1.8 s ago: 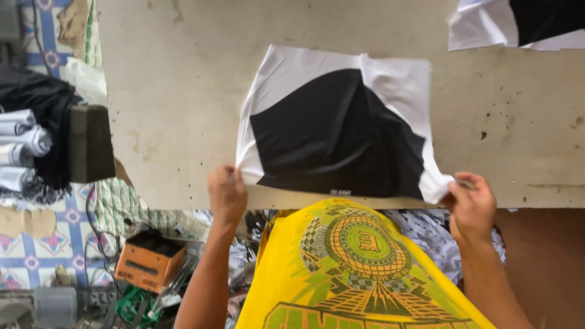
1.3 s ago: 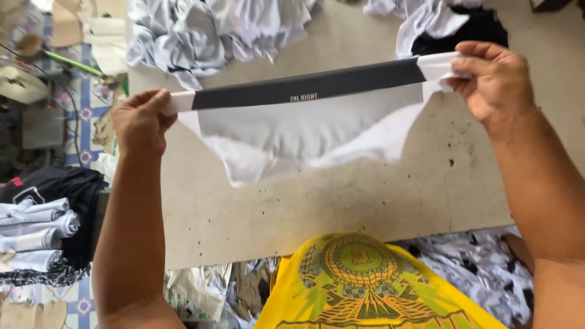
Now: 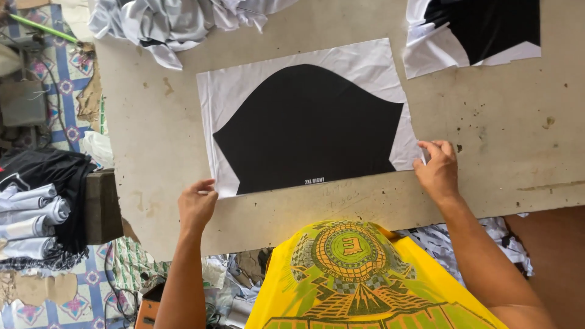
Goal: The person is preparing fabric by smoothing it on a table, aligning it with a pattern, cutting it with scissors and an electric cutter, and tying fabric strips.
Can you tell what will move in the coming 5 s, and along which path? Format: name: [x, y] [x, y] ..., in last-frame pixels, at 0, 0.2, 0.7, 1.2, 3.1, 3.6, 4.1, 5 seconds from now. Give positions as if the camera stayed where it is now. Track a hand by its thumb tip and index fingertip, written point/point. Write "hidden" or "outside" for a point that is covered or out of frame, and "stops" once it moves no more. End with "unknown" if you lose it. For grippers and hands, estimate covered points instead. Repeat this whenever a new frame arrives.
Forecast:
white fabric with black sleeve print, 2XL LEFT: [477, 32] [477, 32] [477, 32] outside [537, 247] [455, 194] [332, 114] [310, 136]
left hand: [212, 193]/[211, 178] [232, 178]/[217, 157] [241, 183]/[223, 159] [321, 164]/[318, 140] unknown
right hand: [418, 161]/[420, 144] [396, 160]/[403, 137] [412, 115]/[419, 99] [519, 156]/[546, 144] outside unknown

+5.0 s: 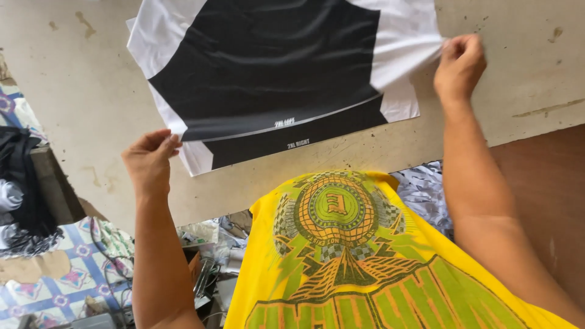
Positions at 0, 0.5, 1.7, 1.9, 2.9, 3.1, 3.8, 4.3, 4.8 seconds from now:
white fabric with black sleeve print, 2XL LEFT: [279, 59] [287, 66] [291, 75] [290, 78] [284, 82] [288, 80] stops
left hand: [177, 134]/[172, 132] [177, 150]/[172, 147] [193, 153]/[190, 154] [194, 155]/[190, 155] [193, 161]/[191, 159] [198, 163]/[197, 162] [207, 166]/[203, 162] [198, 168]/[196, 166] [202, 167]/[202, 163]
right hand: [456, 44]/[453, 46] [462, 70]/[468, 70] [446, 90]/[460, 75] [442, 93]/[454, 79] [447, 90]/[457, 73] [447, 86]/[457, 71] [448, 87]/[460, 70] [444, 91]/[456, 73] [448, 87]/[461, 71]

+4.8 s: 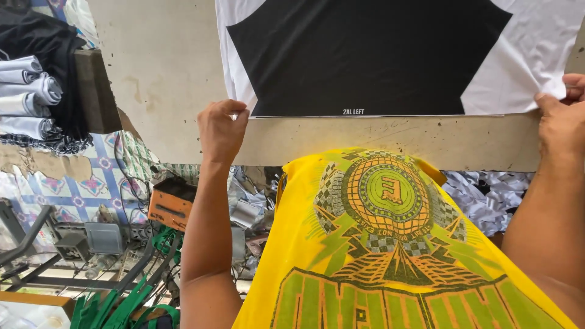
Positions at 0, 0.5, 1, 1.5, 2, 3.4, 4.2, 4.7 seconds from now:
white fabric with black sleeve print, 2XL LEFT: [366, 41] [369, 42] [369, 40] [369, 42] [367, 42] [368, 34] [375, 28] [370, 39]
left hand: [245, 110]/[246, 106] [246, 109]/[248, 106] [244, 110]/[247, 106] [245, 112]/[248, 108] [249, 114]/[251, 111] [251, 121]/[246, 111] [224, 39]/[227, 44] outside
right hand: [539, 93]/[565, 78] [542, 94]/[566, 78] [541, 94]/[567, 78] [543, 95]/[566, 79] [542, 93]/[568, 78] [327, 127]/[325, 119] stops

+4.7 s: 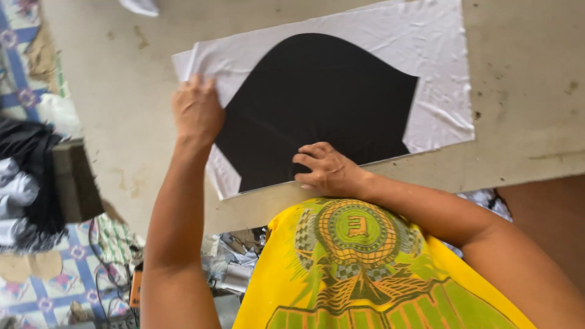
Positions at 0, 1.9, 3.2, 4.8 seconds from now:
white fabric with black sleeve print, 2XL LEFT: [320, 105] [315, 93] stops
left hand: [211, 96]/[213, 87] [367, 174]/[367, 168] [223, 206]/[219, 200] [209, 91]/[205, 78]
right hand: [302, 186]/[297, 180] [537, 117]/[544, 124] [240, 191]/[238, 182] [235, 189]/[235, 184]

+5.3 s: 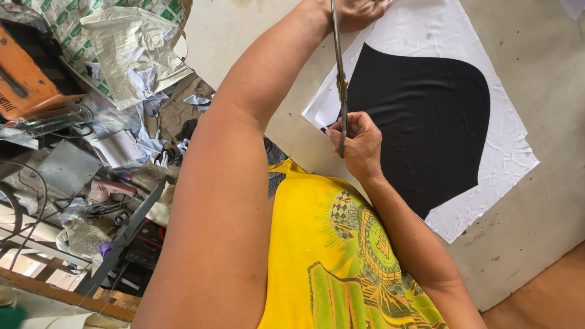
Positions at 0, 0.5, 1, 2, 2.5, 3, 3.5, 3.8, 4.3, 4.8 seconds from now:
large metal tailor's scissors: [342, 87] [422, 124] [472, 196] [416, 229] [413, 230] [413, 233] [410, 231] [410, 231] [414, 237] [415, 214]
right hand: [328, 134]/[338, 124] [398, 155]/[407, 152] [449, 210]/[471, 216] [406, 255]/[409, 254] [404, 255]/[408, 257] [404, 256]/[410, 261] [404, 256]/[408, 261] [404, 254]/[407, 260] [419, 253]/[407, 260] [402, 233]/[401, 239]

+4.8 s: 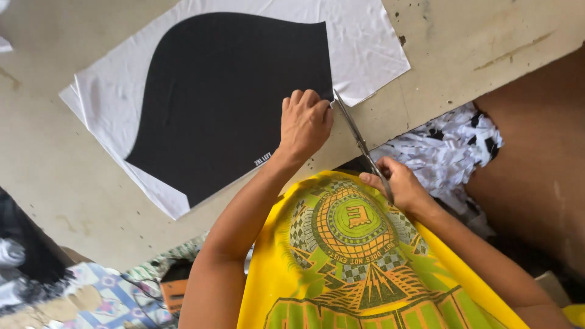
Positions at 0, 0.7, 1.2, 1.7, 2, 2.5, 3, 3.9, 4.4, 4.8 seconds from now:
large metal tailor's scissors: [364, 148] [341, 119] [342, 111] [339, 101] [333, 82] [327, 78] [340, 69] [392, 194] [346, 152] [336, 147]
left hand: [325, 112]/[325, 111] [324, 101]/[326, 93] [325, 100]/[327, 95] [326, 104]/[328, 98] [325, 106]/[328, 100] [325, 108]/[327, 102] [335, 114]/[337, 114] [261, 159]/[263, 153] [300, 124]/[293, 118] [306, 119]/[304, 114]
right hand: [361, 178]/[374, 177] [336, 146]/[350, 155] [337, 143]/[352, 151] [334, 131]/[349, 142] [327, 111]/[341, 124] [321, 101]/[334, 117] [336, 98]/[346, 112] [405, 230]/[408, 222] [347, 194]/[355, 190] [332, 186]/[343, 183]

